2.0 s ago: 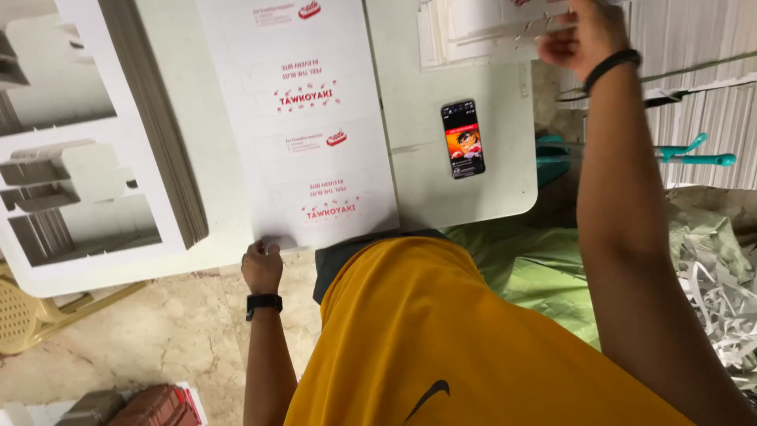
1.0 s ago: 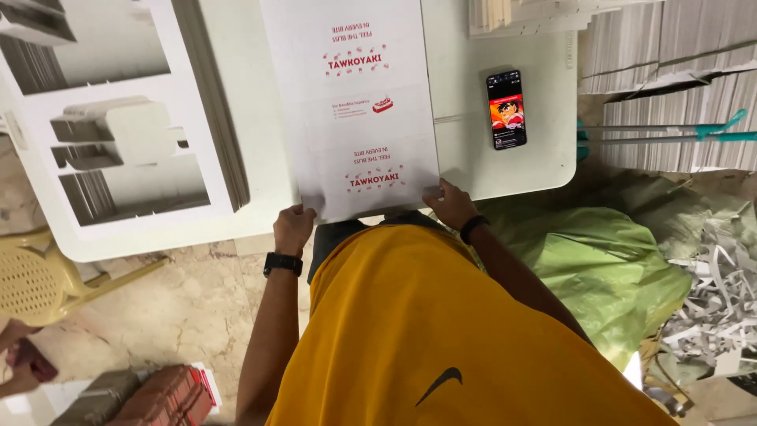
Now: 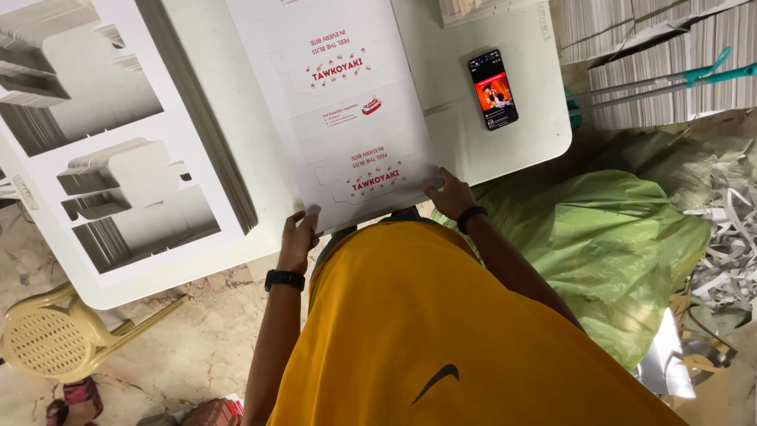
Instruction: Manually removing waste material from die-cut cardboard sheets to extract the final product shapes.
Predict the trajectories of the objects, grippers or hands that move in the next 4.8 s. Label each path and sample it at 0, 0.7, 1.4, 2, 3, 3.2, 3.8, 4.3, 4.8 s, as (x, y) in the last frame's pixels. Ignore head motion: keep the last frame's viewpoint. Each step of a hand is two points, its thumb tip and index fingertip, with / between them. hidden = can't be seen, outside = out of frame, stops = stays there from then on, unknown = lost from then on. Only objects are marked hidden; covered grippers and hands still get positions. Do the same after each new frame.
stack of white TAWKOYAKI printed die-cut sheets: (341, 96) (343, 93) (339, 81) (337, 67) (306, 30) (305, 23) (334, 70) (347, 86) (347, 106)
left hand: (316, 216)/(302, 216) (325, 194)/(319, 197) (297, 171)/(304, 172) (292, 131)/(277, 101) (273, 72)/(281, 85) (272, 77)/(267, 105) (289, 126)/(285, 115) (298, 162)/(307, 163) (331, 190)/(314, 188)
right hand: (423, 188)/(437, 174) (437, 162)/(444, 156) (436, 134)/(434, 112) (421, 59)/(419, 70) outside/(388, 13) outside/(389, 14) (409, 68)/(411, 74) (445, 112)/(426, 117) (418, 168)/(425, 146)

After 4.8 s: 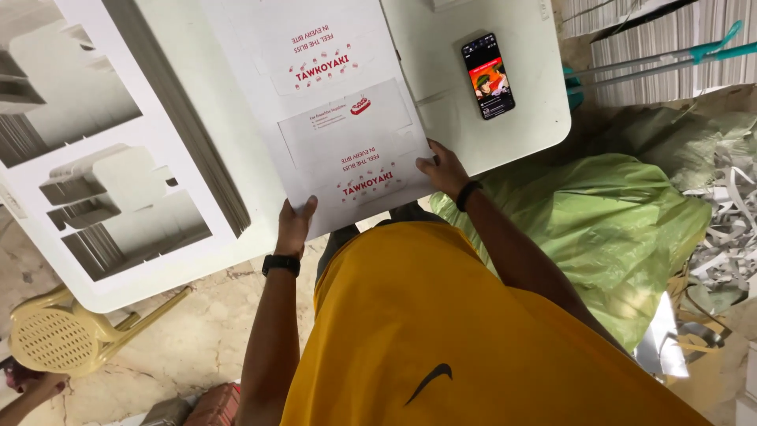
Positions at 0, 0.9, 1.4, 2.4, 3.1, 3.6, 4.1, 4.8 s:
stack of white TAWKOYAKI printed die-cut sheets: (335, 101) (336, 105) (337, 102) (331, 101) (320, 85) (323, 88) (329, 98) (328, 98)
left hand: (322, 189)/(305, 186) (325, 235)/(297, 209) (323, 235)/(296, 209) (297, 199)/(292, 198) (284, 124)/(276, 145) (305, 143)/(280, 158) (298, 178)/(281, 173) (298, 194)/(288, 184)
right hand: (411, 162)/(418, 138) (426, 197)/(415, 164) (427, 196)/(417, 164) (434, 192)/(420, 165) (291, 147)/(306, 159) (290, 143)/(299, 152) (292, 150)/(305, 160) (301, 175)/(322, 185)

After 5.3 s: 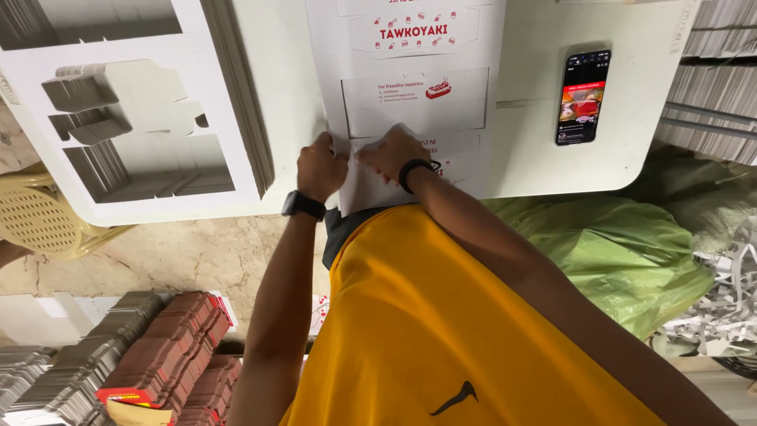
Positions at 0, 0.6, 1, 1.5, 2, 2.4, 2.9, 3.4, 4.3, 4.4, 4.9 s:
left hand: (344, 153)/(335, 150) (359, 135)/(338, 150) (354, 138)/(345, 158) (361, 128)/(353, 136) (355, 135)/(351, 142) (356, 135)/(352, 142) (357, 141)/(355, 148) (354, 133)/(345, 145) (355, 144)/(343, 163) (359, 140)/(339, 155) (356, 151)/(343, 166)
right hand: (359, 156)/(378, 172) (369, 154)/(378, 169) (367, 148)/(383, 169) (369, 150)/(375, 164) (371, 150)/(376, 163) (370, 148)/(376, 163) (372, 146)/(377, 160) (367, 158)/(379, 169) (377, 170)/(390, 174) (363, 155)/(379, 171) (366, 174)/(391, 185)

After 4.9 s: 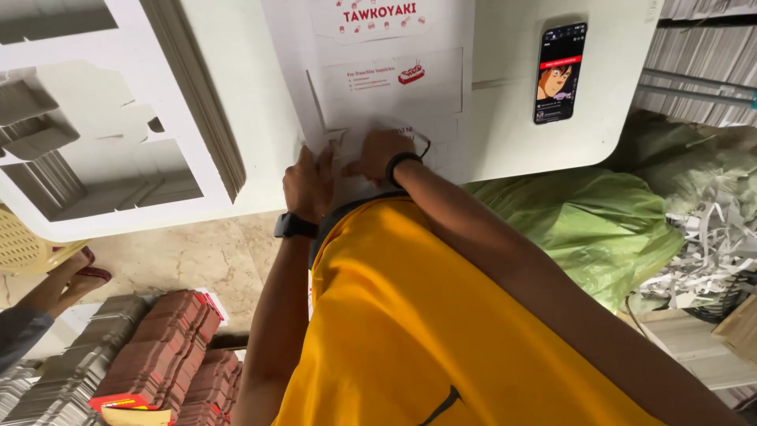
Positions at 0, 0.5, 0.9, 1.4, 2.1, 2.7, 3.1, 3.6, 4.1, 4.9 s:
left hand: (330, 149)/(317, 165) (338, 160)/(326, 178) (331, 167)/(305, 161) (330, 171)/(306, 154) (324, 158)/(311, 160) (332, 147)/(311, 150) (332, 152)/(320, 152) (330, 146)/(305, 149) (334, 147)/(311, 148) (339, 158)/(315, 156)
right hand: (342, 174)/(368, 183) (348, 171)/(367, 180) (353, 174)/(363, 186) (349, 166)/(370, 176) (329, 151)/(361, 168) (344, 155)/(361, 178) (350, 144)/(359, 166) (347, 152)/(358, 168) (367, 174)/(376, 175) (357, 168)/(362, 175)

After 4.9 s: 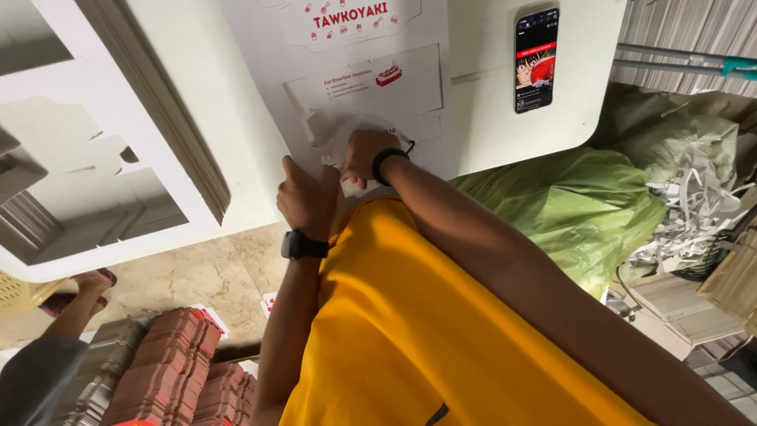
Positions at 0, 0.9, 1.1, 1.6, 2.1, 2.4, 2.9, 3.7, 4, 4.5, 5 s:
stack of white TAWKOYAKI printed die-cut sheets: (356, 66) (357, 63) (358, 65) (361, 62) (359, 62) (362, 59) (357, 64) (364, 64) (366, 60) stops
left hand: (326, 170)/(302, 169) (321, 157)/(292, 163) (323, 159)/(292, 163) (322, 154)/(297, 154) (327, 156)/(288, 154) (322, 163)/(308, 165) (322, 153)/(302, 155) (317, 141)/(275, 144) (328, 120)/(307, 135) (328, 128)/(313, 143) (315, 146)/(301, 142)
right hand: (346, 178)/(352, 185) (343, 178)/(362, 181) (348, 170)/(363, 178) (313, 136)/(336, 157) (311, 130)/(325, 149) (353, 121)/(362, 134) (353, 130)/(369, 145) (362, 129)/(370, 147) (321, 129)/(343, 147) (330, 129)/(340, 141) (340, 163)/(362, 177)

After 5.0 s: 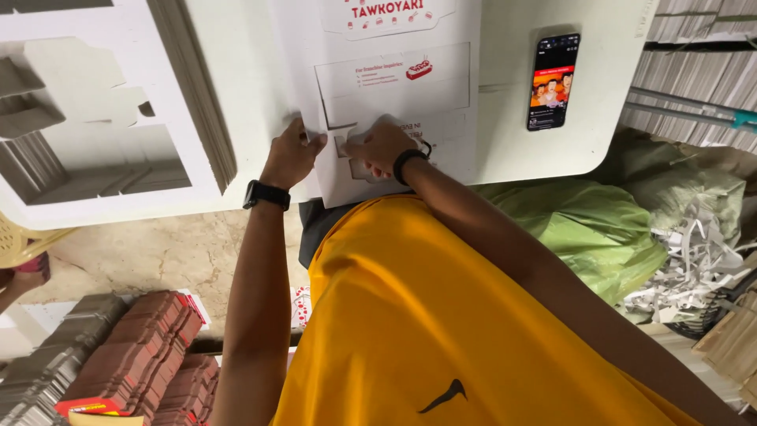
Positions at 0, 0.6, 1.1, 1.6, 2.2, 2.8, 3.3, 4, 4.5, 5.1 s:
left hand: (324, 135)/(312, 130) (329, 139)/(317, 143) (334, 130)/(322, 143) (339, 121)/(316, 130) (335, 122)/(323, 127) (341, 118)/(322, 129) (334, 125)/(317, 135) (358, 135)/(341, 155) (356, 159)/(311, 151) (351, 160)/(315, 156)
right hand: (346, 152)/(366, 168) (351, 142)/(365, 161) (365, 135)/(369, 155) (350, 143)/(359, 161) (342, 122)/(356, 152) (343, 152)/(365, 169) (352, 144)/(364, 162) (354, 137)/(359, 143) (368, 174)/(382, 183) (354, 171)/(368, 177)

